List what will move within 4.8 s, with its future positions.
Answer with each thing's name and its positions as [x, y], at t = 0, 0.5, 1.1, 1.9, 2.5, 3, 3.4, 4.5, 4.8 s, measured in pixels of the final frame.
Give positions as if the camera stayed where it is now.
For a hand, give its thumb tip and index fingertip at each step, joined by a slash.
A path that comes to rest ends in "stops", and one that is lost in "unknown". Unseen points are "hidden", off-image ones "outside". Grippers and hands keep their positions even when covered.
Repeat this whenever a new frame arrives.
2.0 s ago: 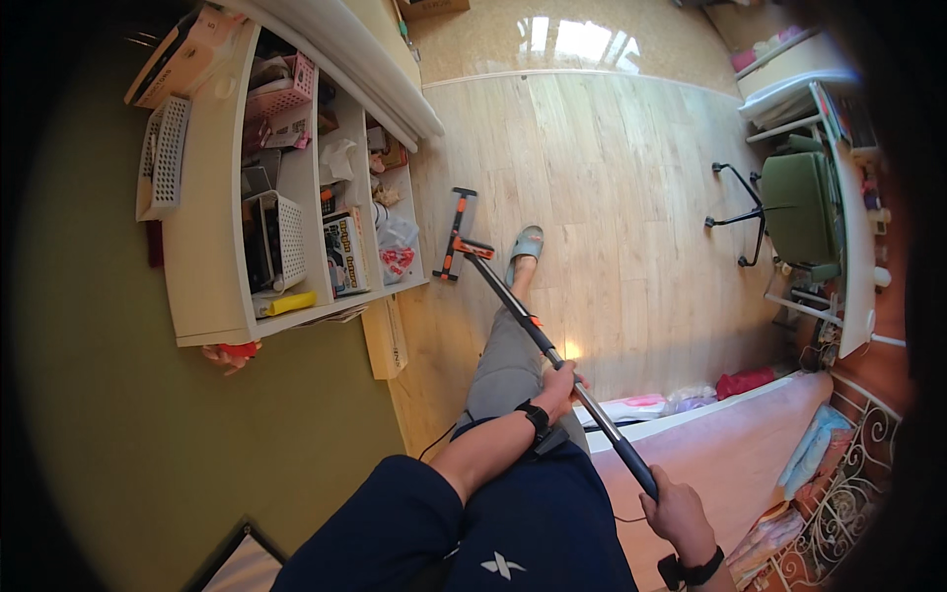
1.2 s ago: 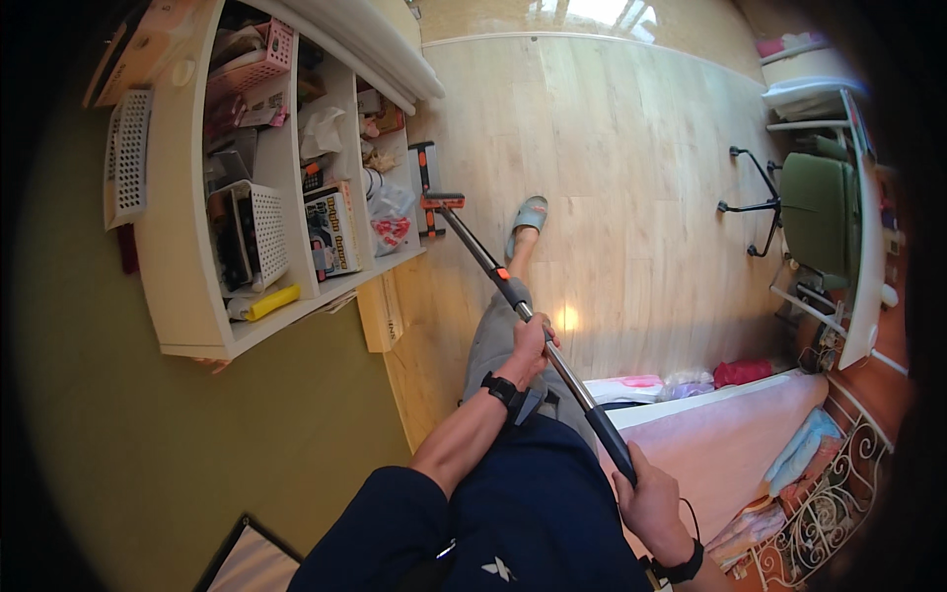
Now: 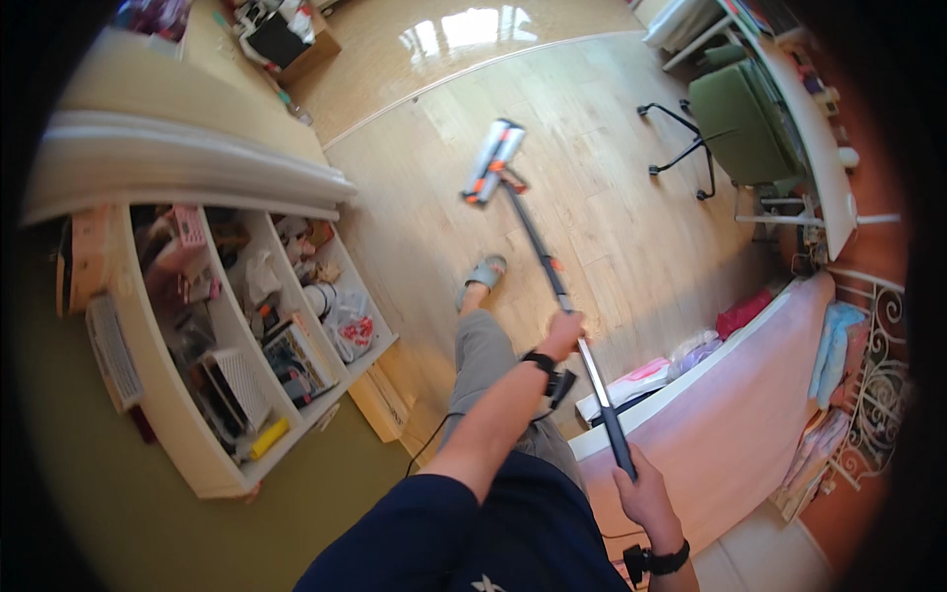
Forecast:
flat mop with gray and orange handle: [549, 268] [444, 183] [561, 347] [524, 479] [440, 307] [442, 392] [489, 492] [507, 498] [501, 440]
left hand: [584, 317]/[580, 322] [457, 224]/[455, 230] [537, 389]/[533, 395] [490, 517]/[484, 515] [446, 328]/[440, 339] [453, 403]/[450, 406] [507, 504]/[505, 504] [521, 519]/[514, 516] [506, 456]/[502, 458]
right hand: [619, 470]/[625, 443] [527, 340]/[541, 318] [527, 539]/[537, 527] outside [469, 483]/[474, 472] [481, 544]/[490, 530] outside outside [499, 581]/[502, 570]

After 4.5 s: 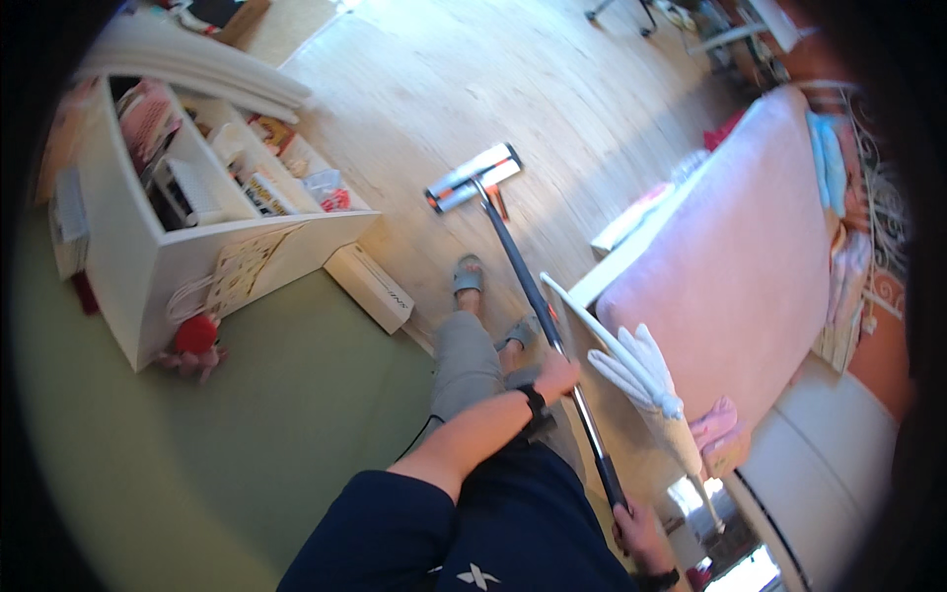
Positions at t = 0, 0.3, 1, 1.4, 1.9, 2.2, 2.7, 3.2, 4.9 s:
flat mop with gray and orange handle: [545, 318] [512, 226] [594, 374] [593, 402] [585, 383] [544, 393] [497, 352] [531, 364] [522, 378]
left hand: [571, 359]/[561, 360] [528, 274]/[524, 281] [589, 407]/[586, 410] [586, 426]/[577, 417] [591, 400]/[584, 396] [566, 401]/[559, 400] [531, 367]/[528, 369] [569, 386]/[563, 385] [546, 382]/[540, 386]
right hand: [613, 506]/[609, 507] [571, 433]/[571, 420] [608, 540]/[590, 536] [615, 558]/[595, 554] [612, 532]/[604, 533] [621, 523]/[618, 526] [604, 493]/[603, 492] [635, 508]/[632, 509] [597, 470]/[597, 473]

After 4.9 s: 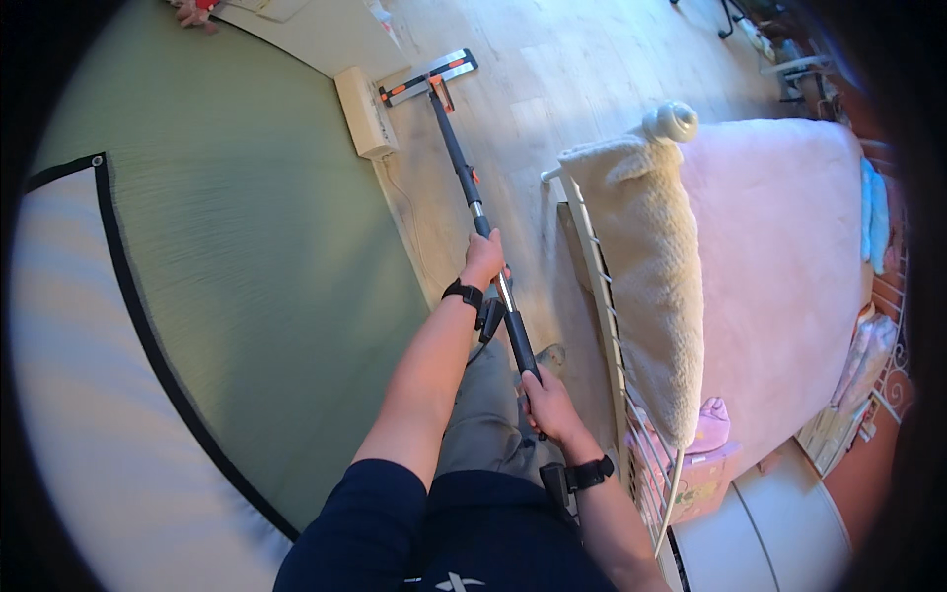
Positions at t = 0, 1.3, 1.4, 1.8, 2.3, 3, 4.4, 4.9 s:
flat mop with gray and orange handle: [466, 179] [566, 409] [562, 410] [559, 398] [559, 391] [483, 309] [529, 355] [538, 346]
right hand: [525, 373]/[523, 384] [592, 475]/[585, 474] [593, 478]/[586, 477] [594, 478]/[590, 476] [604, 485]/[608, 461] [556, 487]/[567, 452] [581, 535]/[593, 508] [578, 537]/[589, 507]

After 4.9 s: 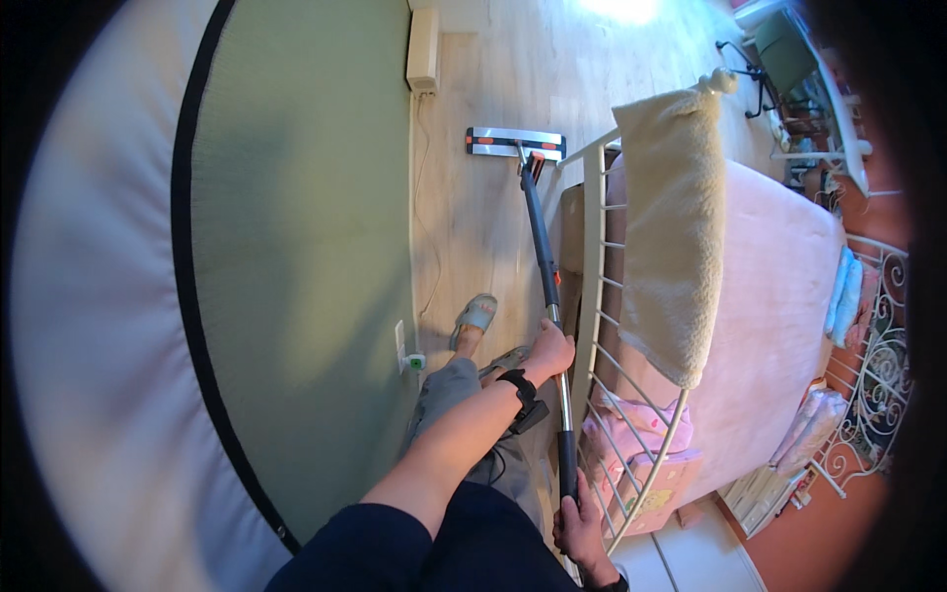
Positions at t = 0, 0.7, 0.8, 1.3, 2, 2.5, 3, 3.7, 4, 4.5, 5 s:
flat mop with gray and orange handle: [549, 281] [552, 172] [555, 167] [604, 150] [596, 51] [586, 41] [560, 58] [561, 328] [567, 358] [554, 390] [547, 382]
left hand: [566, 333]/[545, 323] [546, 237]/[541, 244] [547, 237]/[541, 240] [585, 208]/[578, 218] [560, 116]/[551, 123] [552, 128]/[542, 135] [537, 121]/[527, 129] [555, 364]/[535, 355] [560, 392]/[546, 385] [559, 435]/[540, 419] [552, 429]/[538, 425]
right hand: [563, 497]/[575, 466] [557, 380]/[545, 361] [558, 376]/[550, 358] [604, 337]/[580, 337] outside outside [446, 123]/[451, 133] [583, 534]/[580, 509] [569, 548]/[579, 522] [564, 572]/[567, 552] [558, 568]/[569, 548]

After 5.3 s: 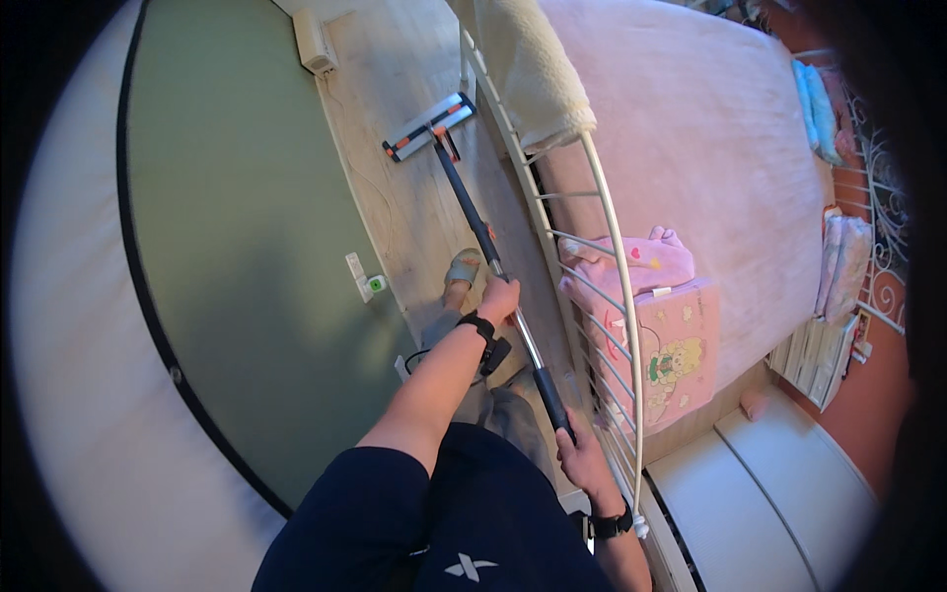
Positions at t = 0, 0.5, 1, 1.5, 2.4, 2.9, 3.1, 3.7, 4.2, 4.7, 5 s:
flat mop with gray and orange handle: [484, 238] [549, 384] [532, 339] [551, 398] [512, 385] [385, 227] [382, 216] [439, 297] [480, 373] [511, 392] [475, 363]
left hand: [517, 285]/[508, 290] [576, 418]/[563, 411] [561, 373]/[551, 366] [572, 420]/[559, 416] [529, 414]/[527, 410] [474, 405]/[471, 405] [472, 392]/[476, 392] [488, 328]/[474, 330] [516, 399]/[499, 395] [540, 409]/[527, 403] [509, 373]/[511, 377]
right hand: [559, 437]/[565, 414] [600, 532]/[605, 515] [589, 499]/[588, 481] [596, 528]/[596, 512] [573, 489]/[581, 468] [500, 332]/[502, 302] [503, 319]/[498, 286] [545, 451]/[542, 417] [562, 503]/[562, 477] [572, 520]/[577, 496] [561, 498]/[560, 468]

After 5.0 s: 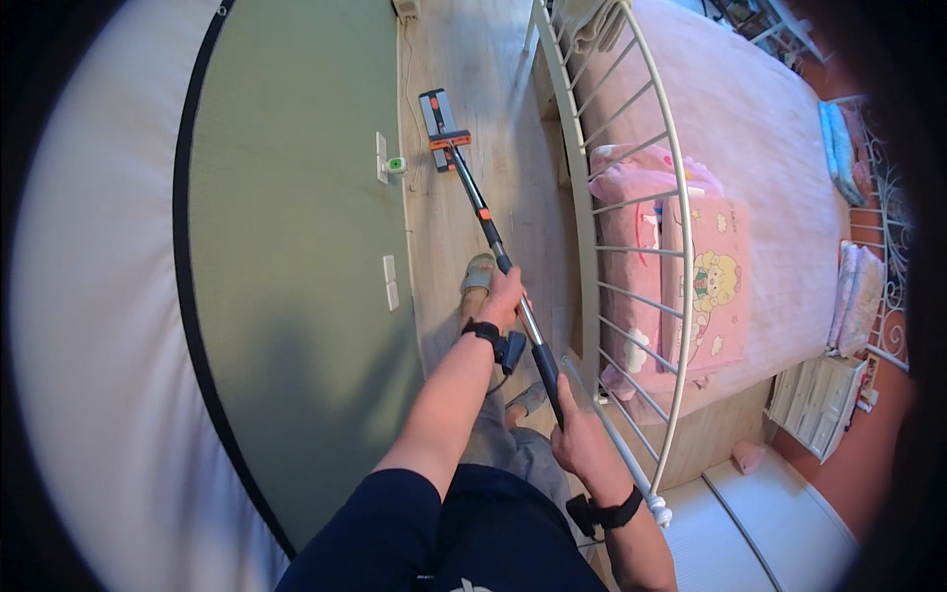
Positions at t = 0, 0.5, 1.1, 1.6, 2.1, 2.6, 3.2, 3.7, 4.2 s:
flat mop with gray and orange handle: [485, 219] [490, 241] [534, 358] [483, 243] [470, 247] [529, 364] [516, 387] [491, 325] [518, 371]
left hand: [516, 269]/[517, 280] [523, 282]/[527, 293] [561, 384]/[562, 392] [502, 281]/[509, 295] [460, 290]/[470, 307] [534, 394]/[539, 409] [536, 429]/[534, 442] [506, 362]/[506, 374] [547, 420]/[540, 436]
right hand: [564, 432]/[569, 380] [600, 450]/[596, 397] [608, 536]/[622, 501] [535, 450]/[550, 405] [496, 465]/[512, 416] [575, 533]/[587, 500] [574, 561]/[582, 530] [547, 502]/[546, 472] [585, 552]/[586, 525]

